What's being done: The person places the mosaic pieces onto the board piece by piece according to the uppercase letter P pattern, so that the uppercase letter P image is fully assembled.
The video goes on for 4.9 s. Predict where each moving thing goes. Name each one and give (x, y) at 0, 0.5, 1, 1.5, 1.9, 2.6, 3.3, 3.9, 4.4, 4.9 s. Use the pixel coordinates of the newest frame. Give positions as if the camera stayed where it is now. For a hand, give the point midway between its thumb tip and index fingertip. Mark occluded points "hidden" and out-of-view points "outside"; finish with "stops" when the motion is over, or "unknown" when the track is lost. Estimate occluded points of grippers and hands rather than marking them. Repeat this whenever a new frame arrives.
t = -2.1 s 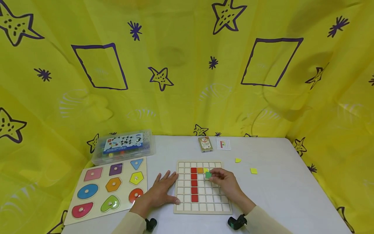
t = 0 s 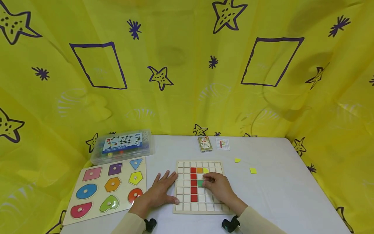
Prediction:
yellow quarter-circle mosaic tile: (237, 160) (237, 160) (237, 160) (237, 160) (237, 160) (237, 162) (233, 161) (218, 169) (210, 179) (207, 183)
right hand: (206, 181) (219, 172) (240, 167) (253, 165) (245, 161) (239, 163) (235, 161) (221, 170) (212, 178) (210, 182)

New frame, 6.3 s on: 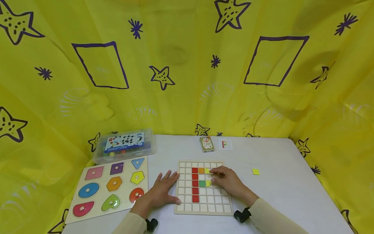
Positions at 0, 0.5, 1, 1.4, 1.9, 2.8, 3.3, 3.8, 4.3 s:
yellow square mosaic tile: (256, 172) (256, 172) (256, 172) (256, 172) (256, 172) (256, 167) (247, 164) (234, 164) (217, 168)
right hand: (213, 177) (224, 172) (252, 168) (261, 171) (261, 173) (261, 169) (252, 165) (238, 164) (222, 169)

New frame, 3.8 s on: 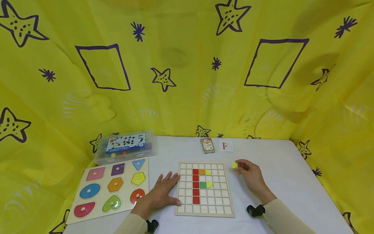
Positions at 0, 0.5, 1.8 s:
yellow square mosaic tile: (234, 165) (217, 170) (209, 178)
right hand: (239, 166) (222, 170) (213, 179)

